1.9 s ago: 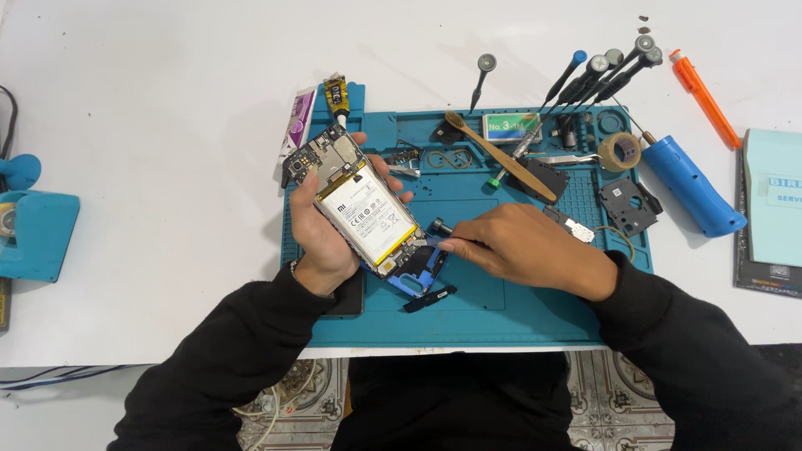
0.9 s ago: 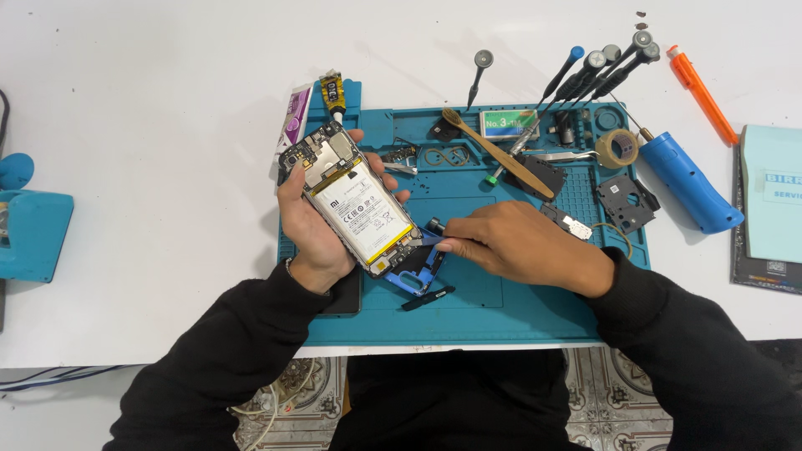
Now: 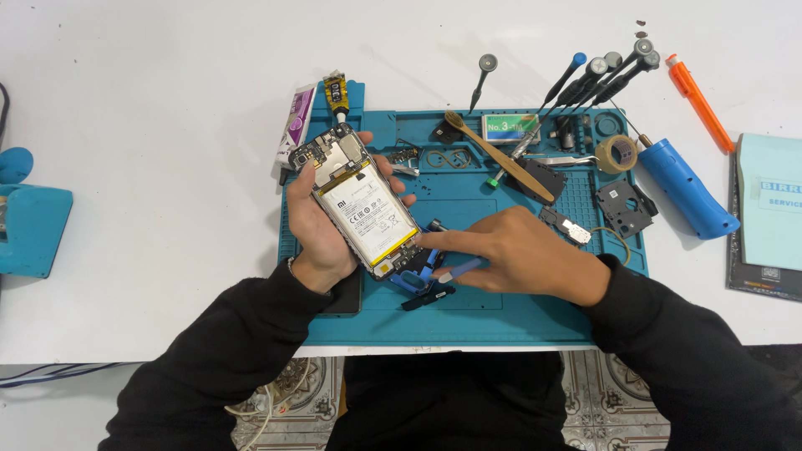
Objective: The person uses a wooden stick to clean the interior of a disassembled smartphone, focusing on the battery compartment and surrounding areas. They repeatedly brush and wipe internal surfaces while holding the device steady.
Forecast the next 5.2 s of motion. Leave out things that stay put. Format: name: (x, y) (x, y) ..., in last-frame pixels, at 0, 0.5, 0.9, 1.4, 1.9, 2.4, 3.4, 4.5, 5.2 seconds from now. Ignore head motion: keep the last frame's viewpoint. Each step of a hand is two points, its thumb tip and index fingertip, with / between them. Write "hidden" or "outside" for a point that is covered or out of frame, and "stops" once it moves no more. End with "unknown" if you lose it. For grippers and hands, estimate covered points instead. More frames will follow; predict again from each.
opened smartphone with exposed battery: (357, 202) (354, 202) (359, 206) (367, 207) (369, 209) (370, 208) (389, 236) (395, 244) (395, 244)
blue pry tool: (466, 267) (447, 283) (423, 312) (428, 318) (429, 316) (445, 312) (448, 220) (447, 209) (445, 205)
left hand: (307, 164)/(371, 136) (302, 162)/(368, 134) (290, 163)/(368, 150) (300, 155)/(382, 148) (309, 151)/(384, 149) (313, 151)/(387, 151) (348, 171)/(416, 155) (358, 180)/(430, 168) (358, 181)/(433, 168)
right hand: (453, 282)/(418, 242) (438, 277)/(416, 247) (433, 263)/(412, 251) (433, 266)/(413, 252) (436, 263)/(415, 246) (441, 265)/(420, 241) (455, 217)/(477, 215) (455, 214)/(476, 205) (455, 209)/(469, 206)

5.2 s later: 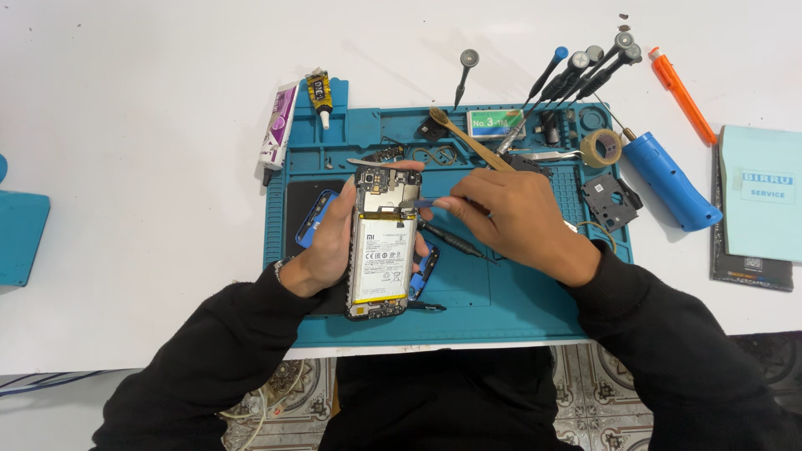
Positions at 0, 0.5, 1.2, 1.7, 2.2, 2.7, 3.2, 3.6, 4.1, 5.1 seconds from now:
blue pry tool: (434, 203) (425, 239) (420, 257) (424, 268) (438, 242) (428, 202) (422, 206) (422, 209) (435, 212) (427, 264)
left hand: (344, 180)/(420, 166) (352, 183)/(418, 167) (366, 199)/(423, 168) (380, 205)/(420, 173) (363, 185)/(414, 170) (353, 181)/(411, 164) (353, 185)/(413, 167) (355, 186)/(416, 171) (390, 203)/(420, 174) (384, 199)/(419, 169)
right hand: (443, 206)/(457, 203) (426, 258)/(412, 206) (421, 273)/(415, 218) (412, 290)/(410, 219) (420, 264)/(421, 221) (430, 213)/(443, 205) (428, 216)/(443, 208) (431, 216)/(435, 214) (431, 224)/(442, 215) (423, 283)/(396, 221)

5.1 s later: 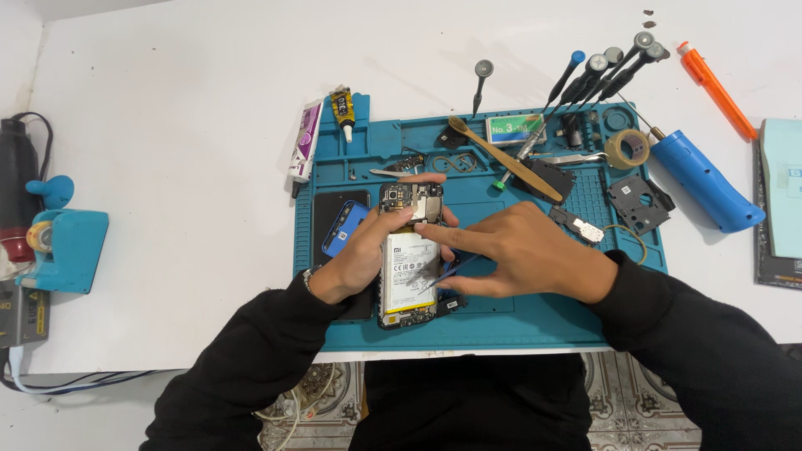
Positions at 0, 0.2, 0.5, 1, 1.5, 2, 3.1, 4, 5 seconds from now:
blue pry tool: (451, 271) (452, 271) (450, 274) (451, 276) (440, 266) (439, 267) (445, 259) (443, 254) (442, 262)
right hand: (447, 289)/(419, 229) (447, 290)/(419, 224) (444, 295)/(419, 224) (440, 297)/(419, 229) (438, 286)/(424, 226) (438, 285)/(426, 224) (438, 278)/(420, 234) (440, 270)/(416, 222) (442, 279)/(415, 226)

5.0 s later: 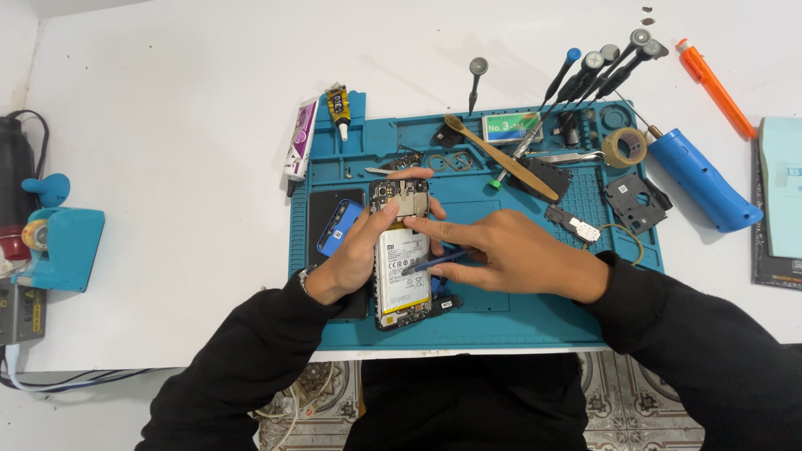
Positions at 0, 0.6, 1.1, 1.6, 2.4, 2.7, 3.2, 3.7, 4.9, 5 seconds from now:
blue pry tool: (439, 261) (448, 245) (445, 256) (442, 264) (464, 209) (468, 195) (493, 174) (502, 173) (514, 151) (513, 151)
wooden toothbrush: (501, 158) (501, 158) (501, 158) (501, 158) (501, 158) (501, 158) (495, 163) (474, 168) (479, 175) (478, 175)
left hand: (391, 197)/(428, 172) (394, 196)/(438, 179) (399, 204)/(439, 182) (401, 209)/(447, 187) (393, 195)/(433, 173) (396, 197)/(435, 174) (388, 191)/(441, 174) (363, 177)/(439, 173) (346, 181)/(430, 166) (346, 183)/(427, 166)
right hand: (439, 278)/(412, 224) (448, 260)/(436, 216) (446, 272)/(427, 230) (443, 281)/(414, 233) (460, 220)/(460, 170) (466, 207)/(463, 165) (498, 188)/(508, 168) (495, 182)/(495, 173) (493, 180)/(521, 165) (494, 180)/(524, 169)

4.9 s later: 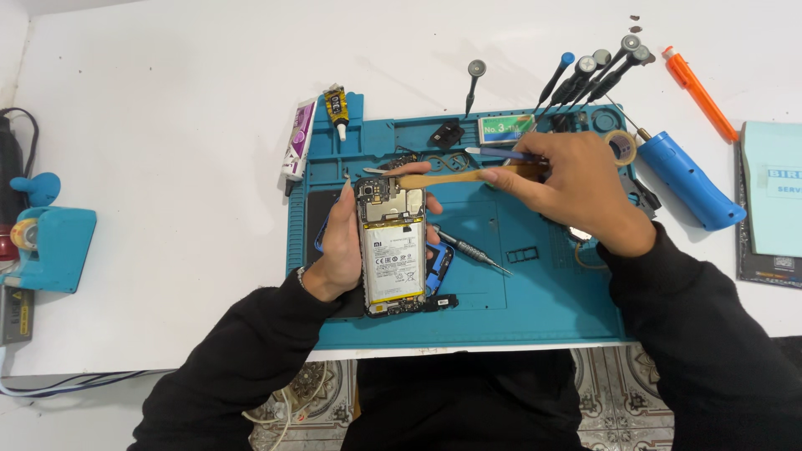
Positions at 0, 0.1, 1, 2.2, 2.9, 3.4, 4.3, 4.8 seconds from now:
opened smartphone with exposed battery: (393, 247) (393, 247) (383, 238) (398, 250) (401, 255) (406, 257) (404, 258) (392, 245)
blue pry tool: (508, 153) (507, 154) (505, 187) (485, 223) (449, 229) (447, 224) (451, 226) (480, 220)
wooden toothbrush: (474, 177) (473, 176) (467, 198) (457, 215) (428, 230) (426, 223) (421, 216) (432, 197)
left hand: (344, 181)/(426, 167) (344, 183)/(424, 167) (320, 182)/(400, 154) (362, 231)/(412, 169) (342, 219)/(422, 178) (350, 232)/(424, 170) (343, 232)/(421, 173) (345, 213)/(410, 163)
right hand: (488, 181)/(515, 167) (489, 182)/(517, 171) (486, 204)/(508, 198) (475, 229)/(457, 208) (450, 242)/(424, 189) (456, 234)/(426, 189) (452, 241)/(422, 192) (469, 225)/(453, 203)

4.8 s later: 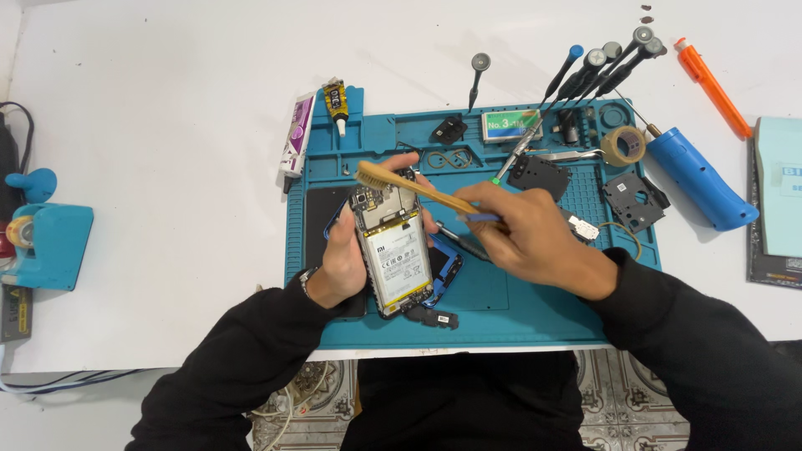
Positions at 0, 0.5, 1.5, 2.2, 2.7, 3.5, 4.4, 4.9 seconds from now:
blue pry tool: (482, 217) (505, 189) (531, 159) (512, 180) (500, 193) (498, 188) (502, 178) (502, 181)
wooden toothbrush: (434, 194) (447, 191) (503, 178) (476, 187) (443, 209) (442, 212) (448, 194) (444, 197)
left hand: (345, 211)/(411, 158) (382, 211)/(423, 166) (373, 219)/(425, 163) (349, 184)/(419, 164) (342, 185)/(417, 165) (339, 185)/(412, 160) stops
right hand: (471, 222)/(455, 199) (480, 191)/(508, 211) (527, 176)/(546, 186) (498, 184)/(529, 203) (475, 211)/(504, 218) (467, 214)/(504, 216) (475, 201)/(495, 209) (472, 201)/(491, 213)

